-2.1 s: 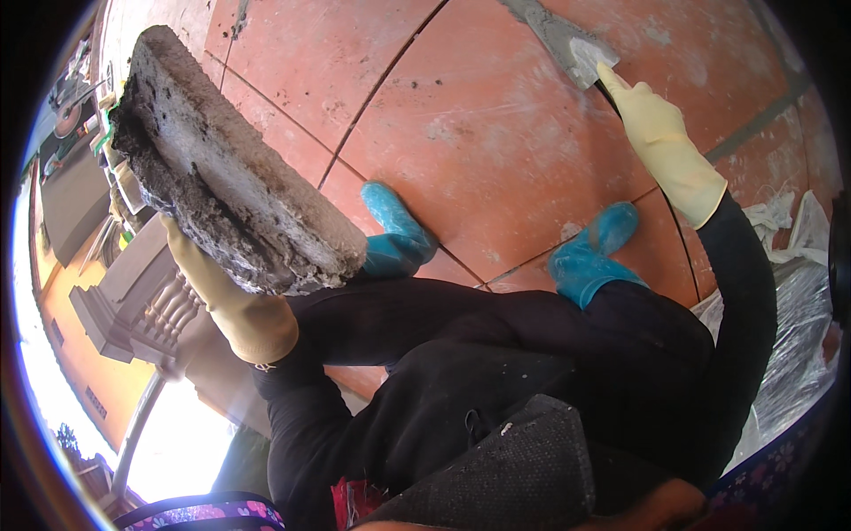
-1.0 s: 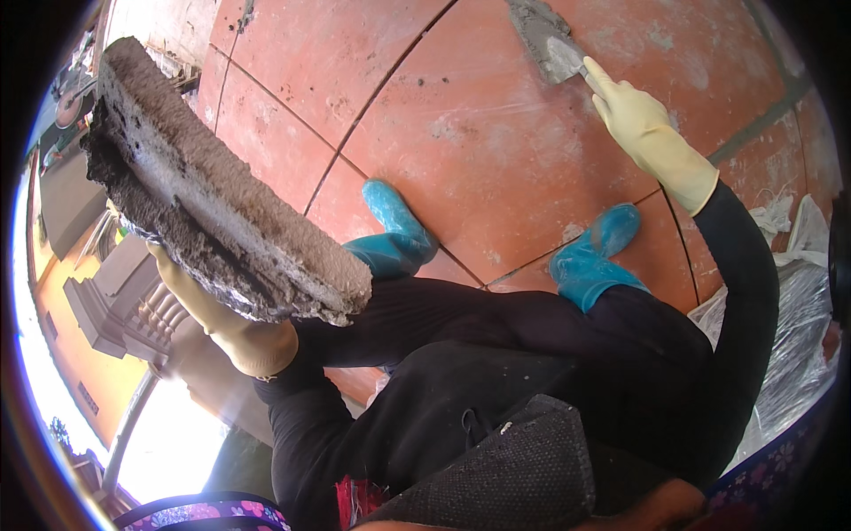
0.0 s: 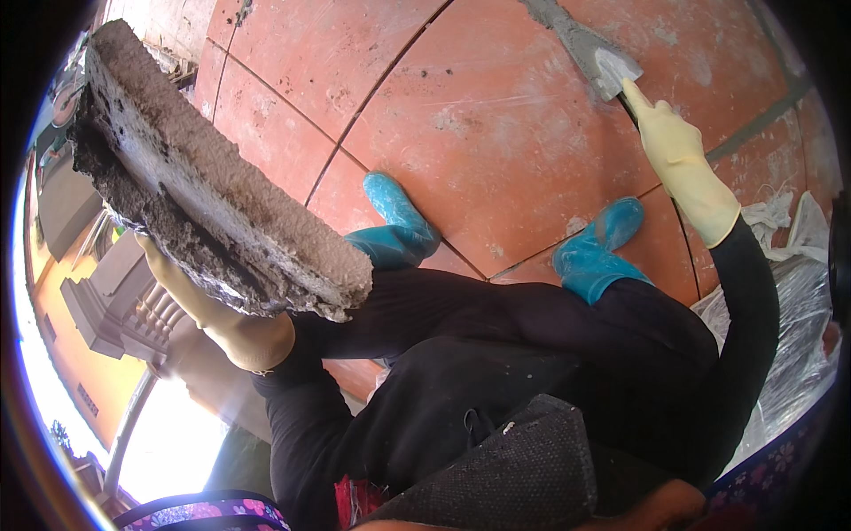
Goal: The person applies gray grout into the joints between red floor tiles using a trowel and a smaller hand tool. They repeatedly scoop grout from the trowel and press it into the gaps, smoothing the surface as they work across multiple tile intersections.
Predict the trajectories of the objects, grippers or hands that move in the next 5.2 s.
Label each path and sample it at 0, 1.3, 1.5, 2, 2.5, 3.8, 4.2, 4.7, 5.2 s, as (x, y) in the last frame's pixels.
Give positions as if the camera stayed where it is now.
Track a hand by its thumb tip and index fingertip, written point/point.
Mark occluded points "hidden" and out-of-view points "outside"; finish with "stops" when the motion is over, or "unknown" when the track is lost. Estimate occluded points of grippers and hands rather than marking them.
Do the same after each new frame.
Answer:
grout-covered rectangular float: (206, 189) (207, 163) (210, 159) (208, 150) (202, 162) (191, 214) (197, 208) (196, 198) (198, 178)
small pointed trowel with wooden handle: (606, 65) (577, 21) (586, 33) (609, 58) (634, 62) hidden (622, 57) (611, 66) (611, 71)
left hand: (155, 216)/(158, 175) (157, 195)/(162, 157) (156, 189)/(160, 150) (160, 174)/(161, 137) (152, 184)/(158, 139) (161, 198)/(197, 182) (157, 176)/(212, 149) (154, 184)/(204, 170) (154, 161)/(170, 148)
right hand: (656, 125)/(631, 82) (623, 59)/(595, 23) (648, 97)/(608, 37) (660, 121)/(628, 68) (667, 121)/(658, 78) (660, 44)/(650, 27) (665, 112)/(652, 70) (643, 133)/(645, 118) (624, 146)/(636, 106)

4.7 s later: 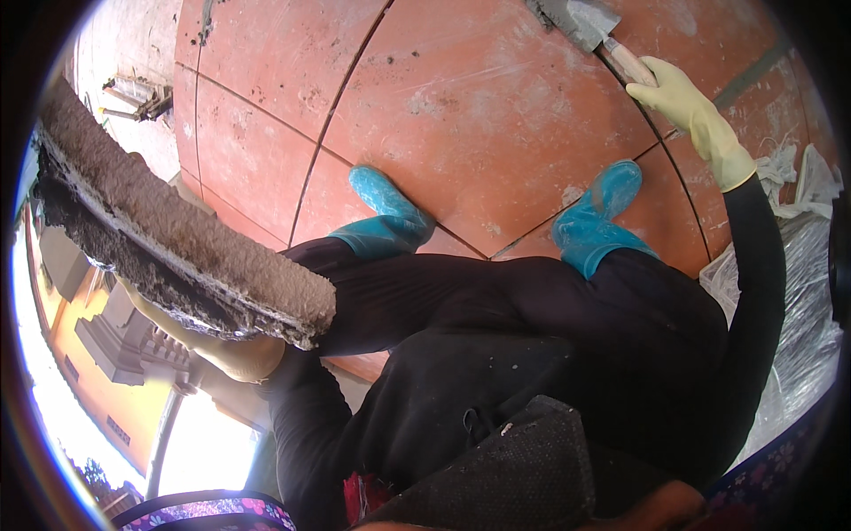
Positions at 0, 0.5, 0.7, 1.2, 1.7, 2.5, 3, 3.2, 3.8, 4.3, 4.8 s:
grout-covered rectangular float: (162, 239) (161, 220) (168, 200) (166, 199) (166, 200) (164, 203) hidden hidden hidden hidden (161, 215)
small pointed trowel with wooden handle: (586, 24) (587, 29) (579, 30) (578, 32) (579, 32) (575, 54) (587, 35) (588, 30) (593, 28) (551, 9) outside
left hand: (127, 231)/(158, 217) (124, 210)/(124, 205) (202, 194)/(111, 187) (208, 207)/(117, 206) (208, 214)/(114, 218) (220, 219)/(120, 226) unknown
right hand: (631, 90)/(632, 74) (612, 107)/(619, 63) (596, 112)/(608, 68) (595, 112)/(607, 69) (595, 115)/(608, 74) (598, 134)/(606, 90) (603, 114)/(613, 71) (604, 110)/(614, 68) (601, 105)/(610, 64) (567, 82)/(569, 39) (549, 57)/(552, 15)

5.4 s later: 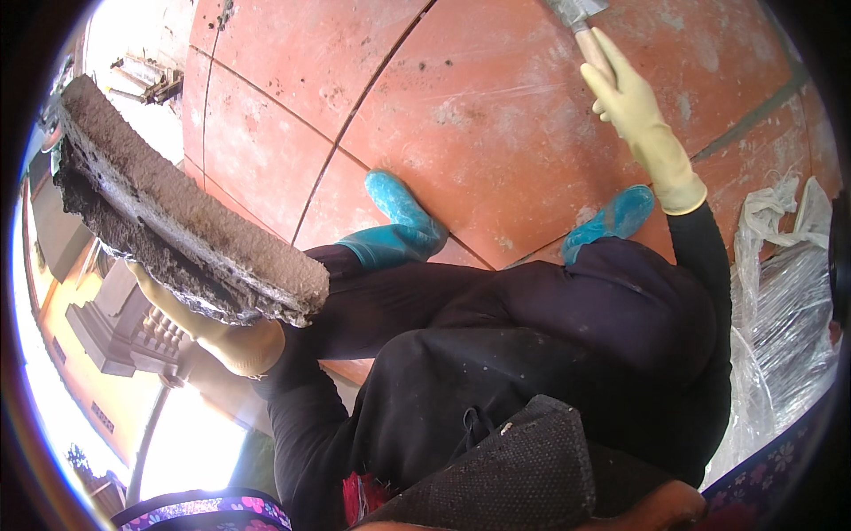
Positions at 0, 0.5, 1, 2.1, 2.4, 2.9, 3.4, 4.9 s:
grout-covered rectangular float: (174, 220) (179, 229) (181, 218) (192, 143) (199, 121) (205, 118) (205, 132) (189, 150)
small pointed trowel with wooden handle: (576, 11) (551, 6) (583, 27) (628, 85) (634, 93) (639, 107) (654, 94) (625, 42)
left hand: (224, 228)/(122, 236) (225, 230)/(127, 234) (225, 221)/(130, 218) (202, 162)/(137, 126) (199, 149)/(138, 112) (163, 141)/(162, 88) (146, 174)/(150, 109) (141, 199)/(138, 146)
right hand: (587, 68)/(595, 37) (580, 11)/(574, 8) (620, 66)/(610, 47) (671, 132)/(659, 115) (673, 144)/(663, 128) (674, 161)/(663, 148) (673, 162)/(678, 137) (661, 108)/(656, 76)

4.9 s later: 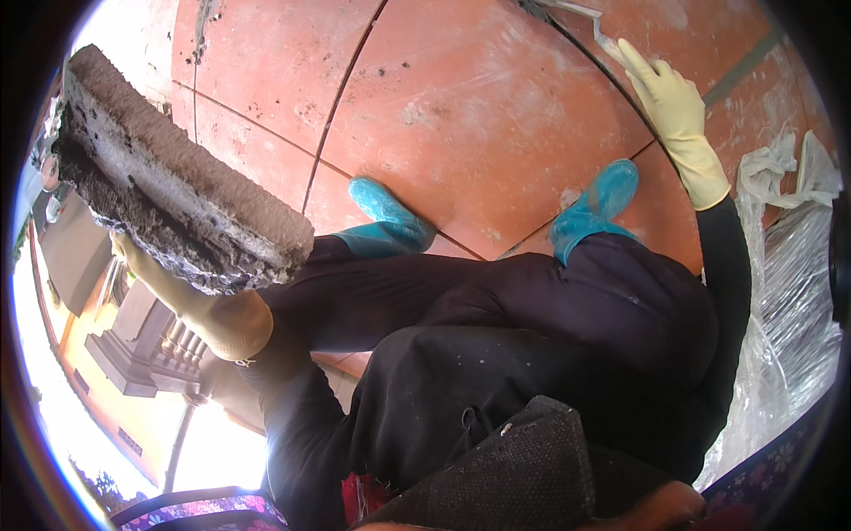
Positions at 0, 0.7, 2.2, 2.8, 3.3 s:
grout-covered rectangular float: (169, 189) (172, 177) (172, 167) (204, 146) (261, 48)
small pointed trowel with wooden handle: (581, 12) (568, 28) (637, 99) (607, 58) (488, 27)
left hand: (134, 235)/(127, 191) (149, 203)/(132, 177) (156, 180)/(124, 158) (145, 178)/(159, 146) (188, 101)/(229, 69)
right hand: (632, 75)/(620, 42) (597, 108)/(595, 74) (681, 160)/(678, 143) (623, 157)/(639, 121) (602, 101)/(593, 82)

